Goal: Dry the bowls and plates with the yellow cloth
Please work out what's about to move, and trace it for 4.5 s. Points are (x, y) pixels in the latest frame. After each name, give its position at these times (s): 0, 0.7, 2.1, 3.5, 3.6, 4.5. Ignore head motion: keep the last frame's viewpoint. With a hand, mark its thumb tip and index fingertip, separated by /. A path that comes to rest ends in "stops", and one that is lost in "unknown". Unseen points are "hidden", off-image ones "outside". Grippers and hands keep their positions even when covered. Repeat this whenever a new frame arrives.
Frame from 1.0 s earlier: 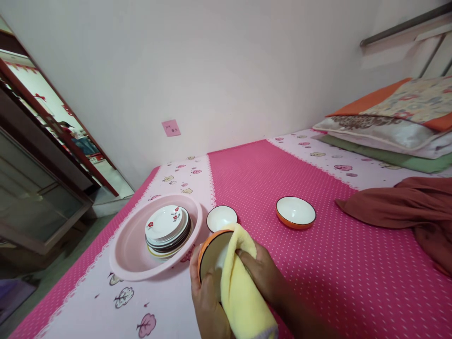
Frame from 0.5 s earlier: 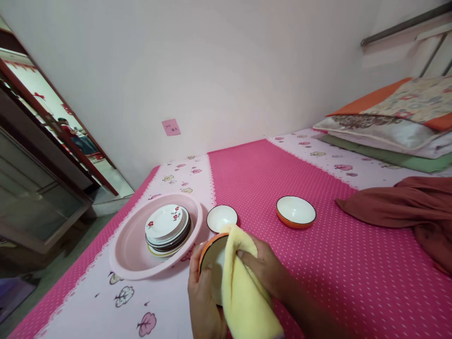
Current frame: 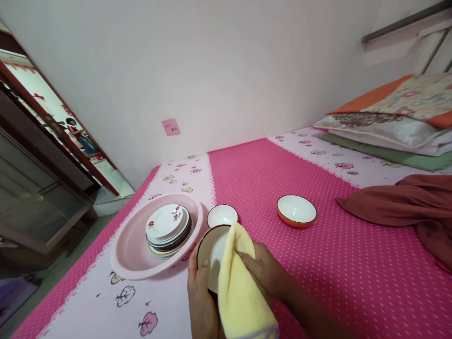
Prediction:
yellow cloth: (242, 287) (242, 289) (278, 228) (258, 256) (258, 251) (265, 269)
orange bowl with white inside: (215, 257) (214, 260) (226, 257) (223, 262) (227, 266) (219, 257)
left hand: (206, 256)/(201, 239) (207, 255)/(200, 240) (228, 262)/(226, 256) (226, 256)/(220, 239) (229, 257)/(219, 237) (209, 257)/(201, 246)
right hand: (234, 252)/(227, 248) (235, 254)/(226, 248) (284, 210)/(282, 207) (252, 245)/(248, 240) (254, 242)/(250, 234) (252, 227)/(246, 236)

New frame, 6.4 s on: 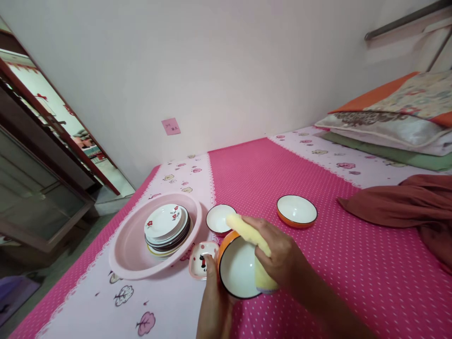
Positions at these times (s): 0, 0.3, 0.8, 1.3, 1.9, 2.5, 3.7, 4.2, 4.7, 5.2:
yellow cloth: (257, 247) (257, 246) (231, 240) (252, 238) (271, 308) (282, 286) (267, 260) (249, 235) (266, 261) (255, 275)
orange bowl with white inside: (239, 265) (238, 271) (233, 274) (229, 257) (237, 259) (230, 254) (232, 256) (243, 280) (229, 257) (225, 251)
left hand: (210, 254)/(229, 240) (213, 254)/(222, 242) (211, 253)/(217, 241) (232, 262)/(215, 237) (244, 283)/(213, 236) (244, 269)/(205, 238) (247, 267)/(210, 238) (228, 261)/(225, 247) (202, 256)/(210, 239) (210, 260)/(215, 239)
right hand: (263, 245)/(241, 219) (261, 242)/(248, 219) (247, 255)/(224, 247) (236, 259)/(220, 251) (238, 257)/(226, 245) (260, 252)/(248, 248) (263, 244)/(241, 221) (254, 264)/(222, 243) (255, 236)/(244, 222) (247, 250)/(236, 232)

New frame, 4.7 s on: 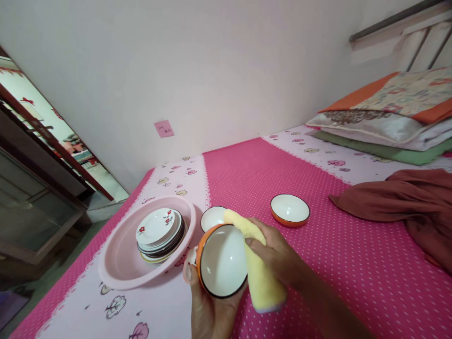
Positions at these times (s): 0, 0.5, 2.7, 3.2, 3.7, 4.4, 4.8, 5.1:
yellow cloth: (259, 264) (249, 278) hidden hidden hidden (260, 271) stops
orange bowl with white inside: (222, 261) (219, 255) (235, 262) (229, 271) (194, 262) (222, 262) (245, 244) (286, 195)
left hand: (194, 262)/(203, 244) (203, 265)/(209, 243) (244, 290)/(213, 244) (231, 325)/(203, 244) (159, 276)/(175, 244) (187, 263)/(202, 245) (206, 258)/(231, 246) (200, 254)/(215, 246)
right hand: (248, 238)/(237, 224) (240, 254)/(229, 235) unknown

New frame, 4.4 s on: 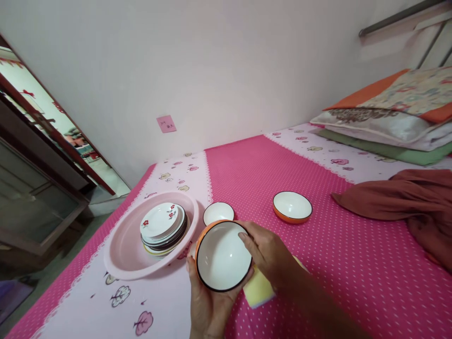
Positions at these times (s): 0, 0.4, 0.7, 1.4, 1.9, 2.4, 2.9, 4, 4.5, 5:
orange bowl with white inside: (224, 255) (247, 239) (288, 192) (291, 200) (290, 201) (292, 202) (283, 196) stops
orange bowl with white inside: (292, 207) (292, 207) (292, 207) (292, 207) (292, 207) (292, 218) (283, 210) stops
red floral bowl with white inside: (219, 213) (219, 213) (219, 213) (219, 213) (219, 213) (219, 213) (219, 213) (219, 213) (220, 220) (213, 251)
left hand: (190, 255)/(205, 238) (209, 251)/(234, 240) (203, 247)/(217, 240) (197, 249)/(209, 241) (197, 249)/(209, 241) (195, 249)/(207, 240) (199, 249)/(210, 241) (180, 257)/(187, 247) (189, 251)/(196, 246) (203, 258)/(194, 239)
right hand: (239, 233)/(231, 225) (261, 214)/(259, 223) (306, 188)/(301, 189) (301, 200)/(305, 197) (300, 200)/(304, 199) (297, 204)/(300, 205) (287, 196)/(289, 198) (230, 216)/(232, 217) (232, 215)/(234, 215) (247, 231)/(238, 239)

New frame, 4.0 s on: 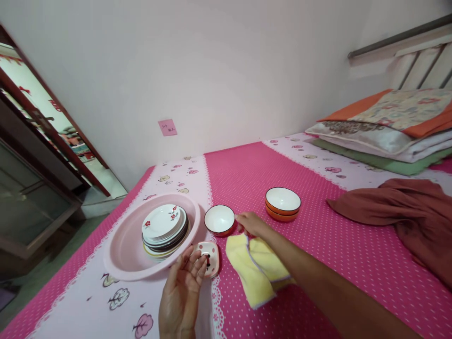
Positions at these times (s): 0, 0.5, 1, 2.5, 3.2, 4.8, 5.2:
yellow cloth: (256, 268) (256, 268) (256, 268) (233, 244) (240, 266) (232, 260) (234, 266)
red floral bowl with white inside: (220, 220) (226, 220) (224, 246) (221, 253) (225, 248) hidden (224, 247)
left hand: (184, 257)/(191, 247) (194, 250)/(200, 246) (208, 257)/(197, 240) (223, 252)/(216, 234) (214, 247)/(209, 237) unknown
right hand: (232, 218)/(233, 220) (234, 218)/(235, 217) (250, 232)/(241, 240) (243, 259)/(232, 235) (229, 290)/(215, 275) (228, 277)/(215, 270) (228, 280)/(215, 270)

